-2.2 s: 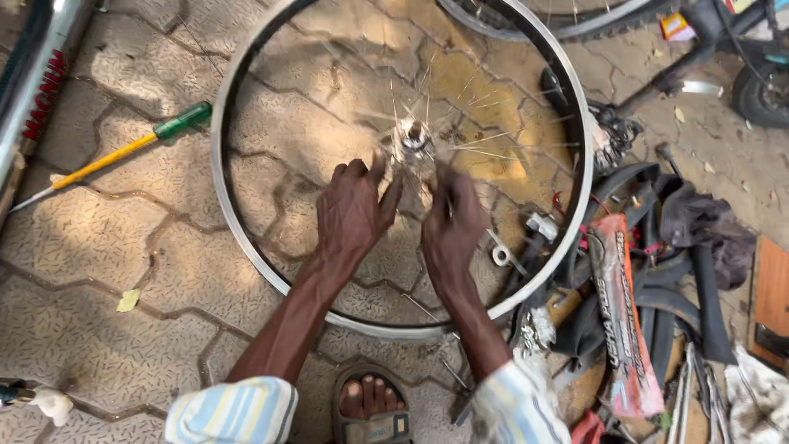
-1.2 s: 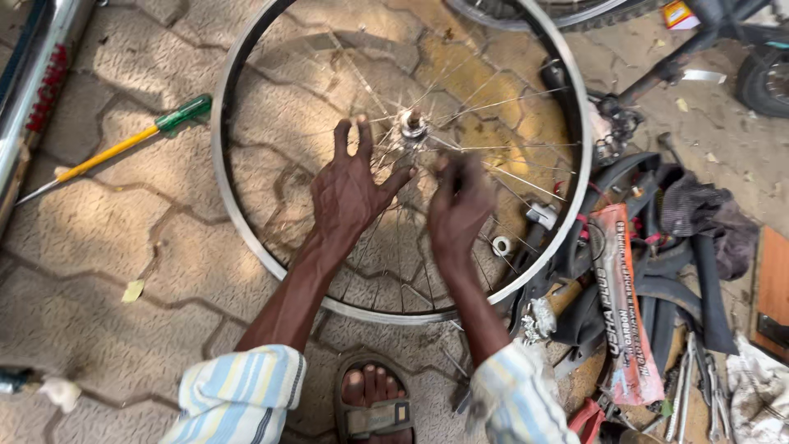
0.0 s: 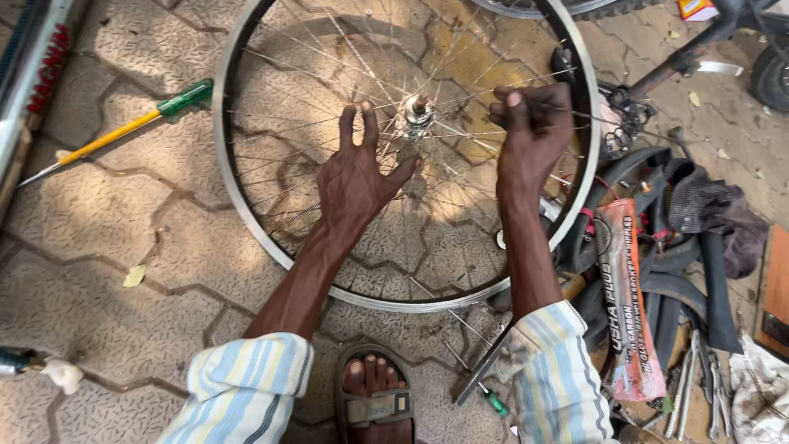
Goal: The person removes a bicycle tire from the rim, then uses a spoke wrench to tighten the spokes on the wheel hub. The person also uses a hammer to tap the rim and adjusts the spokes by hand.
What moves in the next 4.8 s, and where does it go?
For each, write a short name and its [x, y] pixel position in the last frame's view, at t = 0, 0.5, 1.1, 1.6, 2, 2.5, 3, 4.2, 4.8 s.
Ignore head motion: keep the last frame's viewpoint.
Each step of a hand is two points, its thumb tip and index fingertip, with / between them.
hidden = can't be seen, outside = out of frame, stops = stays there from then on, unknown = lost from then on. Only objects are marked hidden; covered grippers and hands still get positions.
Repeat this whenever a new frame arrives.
thin loose metal spoke: [549, 109] [498, 123] [496, 116] [473, 119] [473, 123] [473, 127] [475, 127] hidden [481, 113]
left hand: [431, 154]/[368, 86] [428, 151]/[367, 86] [429, 149]/[367, 81] [433, 152]/[373, 86] [433, 152]/[375, 83] [432, 156]/[372, 90] [436, 155]/[372, 85] [445, 142]/[410, 77] [411, 111]/[405, 98]
right hand: [511, 96]/[510, 100] [466, 108]/[471, 109] [463, 108]/[460, 95] [435, 99]/[437, 110] [483, 72]/[480, 72] [439, 104]/[441, 102] [447, 101]/[437, 100] [735, 197]/[787, 153] [454, 103]/[435, 97]

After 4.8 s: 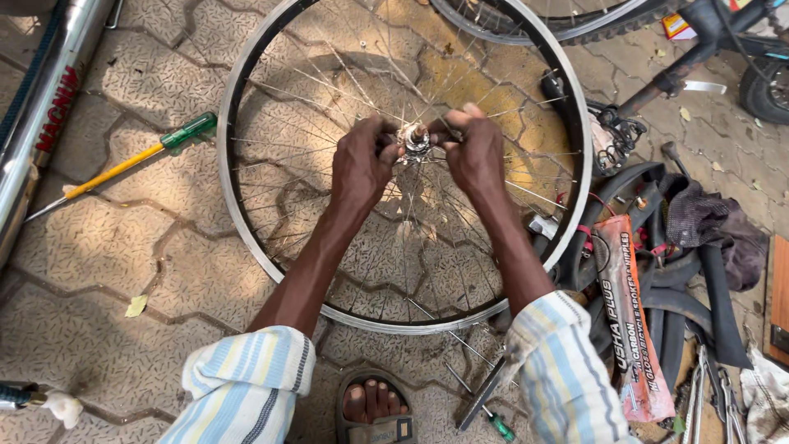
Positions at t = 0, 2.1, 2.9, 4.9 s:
thin loose metal spoke: [475, 136] [506, 183] [489, 196] [485, 184]
left hand: [406, 136]/[400, 123] outside [423, 77]/[418, 82] unknown
right hand: [448, 127]/[429, 122] [495, 199]/[492, 197] [479, 224]/[473, 222] [478, 189]/[473, 182]

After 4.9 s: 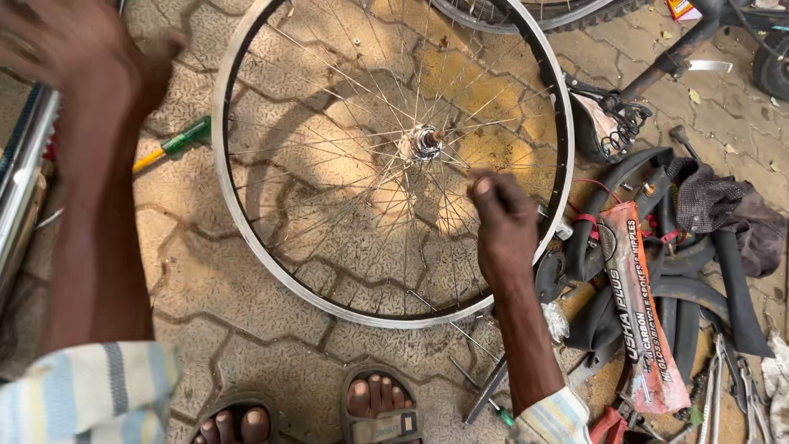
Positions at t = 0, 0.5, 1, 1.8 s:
thin loose metal spoke: [486, 176] [499, 179] [537, 168] hidden
right hand: [479, 182]/[474, 175] [464, 163]/[458, 161] [506, 148]/[501, 149] [532, 128]/[529, 128]

